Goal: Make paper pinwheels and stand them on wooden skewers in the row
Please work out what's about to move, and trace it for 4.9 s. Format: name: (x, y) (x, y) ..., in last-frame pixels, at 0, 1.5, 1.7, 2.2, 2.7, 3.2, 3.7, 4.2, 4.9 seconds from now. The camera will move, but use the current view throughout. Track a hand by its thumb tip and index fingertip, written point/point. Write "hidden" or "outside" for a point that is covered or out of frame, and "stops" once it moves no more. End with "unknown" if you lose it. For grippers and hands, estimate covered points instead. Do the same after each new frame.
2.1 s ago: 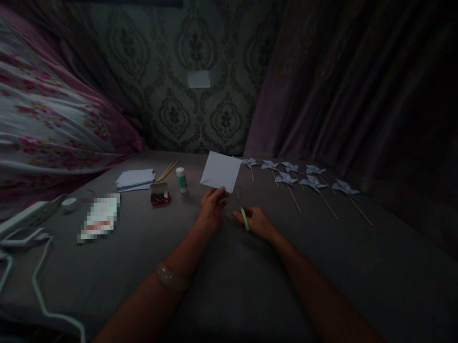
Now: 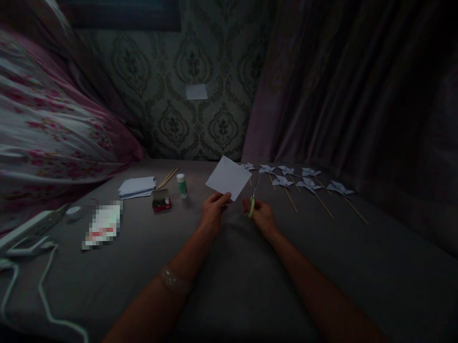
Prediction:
green-handled scissors: (253, 198) (237, 212) (237, 212) (237, 212) (236, 211) (237, 211) (237, 212) (239, 208) (240, 208)
right hand: (242, 198)/(245, 210) (228, 216)/(236, 231) (228, 216)/(236, 230) (227, 217)/(237, 230) (227, 217)/(238, 230) (229, 217)/(238, 228) (231, 218)/(238, 228) (231, 215)/(239, 225) (232, 213)/(241, 225)

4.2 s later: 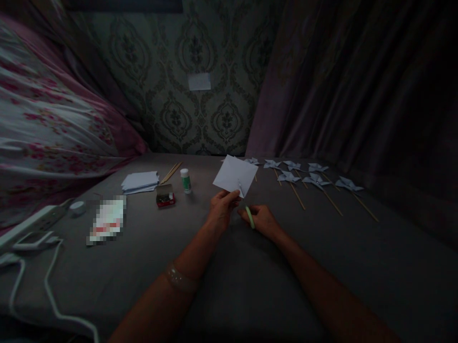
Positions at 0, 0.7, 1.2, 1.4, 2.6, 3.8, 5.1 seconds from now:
white paper square: (235, 176) (236, 177) (237, 176) (236, 176) (224, 175) (245, 203) (245, 207)
green-handled scissors: (246, 205) (247, 204) (247, 204) (247, 204) hidden (308, 228) (302, 227)
left hand: (242, 192)/(236, 193) (243, 193)/(237, 195) (242, 193)/(237, 193) (241, 192)/(236, 194) (230, 185)/(223, 192) (241, 205)/(236, 200) (235, 196)/(235, 200)

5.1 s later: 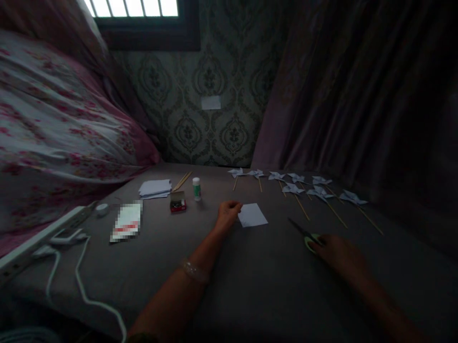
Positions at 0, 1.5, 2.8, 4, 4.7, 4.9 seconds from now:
green-handled scissors: (306, 235) (310, 228) (316, 235) stops
green and white glue stick: (197, 189) (242, 194) (269, 202) (253, 205) stops
left hand: (242, 204)/(243, 207) (245, 196)/(238, 190) (247, 224)/(247, 230) (237, 218)/(239, 221) (244, 224)/(247, 225) (244, 224)/(246, 224)
right hand: (311, 241)/(315, 246) (302, 231)/(300, 227) (269, 199)/(274, 204) (248, 204)/(254, 207) stops

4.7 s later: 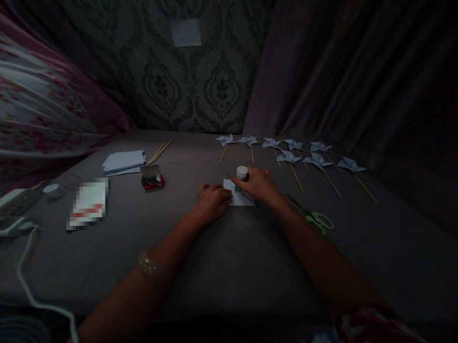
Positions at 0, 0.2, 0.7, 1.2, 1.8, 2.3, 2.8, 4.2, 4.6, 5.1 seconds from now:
green and white glue stick: (240, 178) (242, 179) (242, 178) (241, 178) (241, 179) (240, 178) (240, 179) (260, 171) (253, 177) (242, 178)
right hand: (233, 179)/(241, 180) (234, 182)/(240, 183) (234, 180)/(240, 182) (233, 179)/(240, 181) (233, 180)/(240, 182) (234, 183)/(239, 183) (233, 180)/(239, 182) (249, 171)/(253, 180) (243, 176)/(248, 181) (234, 182)/(239, 183)

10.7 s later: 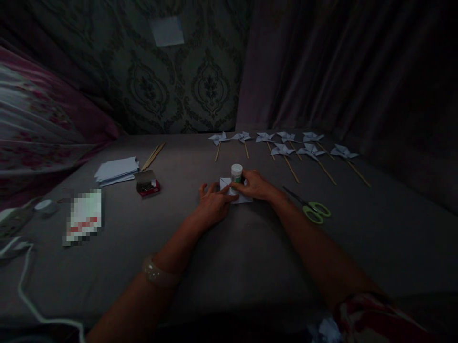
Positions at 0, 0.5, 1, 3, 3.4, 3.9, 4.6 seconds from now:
white paper square: (235, 191) (235, 191) (235, 191) (235, 191) (234, 187) (238, 173) (239, 180)
green and white glue stick: (237, 176) (264, 154) (229, 180) hidden (171, 170) stops
left hand: (228, 201)/(240, 196) (228, 193)/(232, 190) (222, 171)/(228, 178) unknown
right hand: (231, 185)/(233, 182) (254, 154)/(256, 152) (228, 182)/(220, 170) (245, 200)/(243, 201) (244, 196)/(241, 199) (252, 167)/(254, 164) (245, 173)/(243, 180)

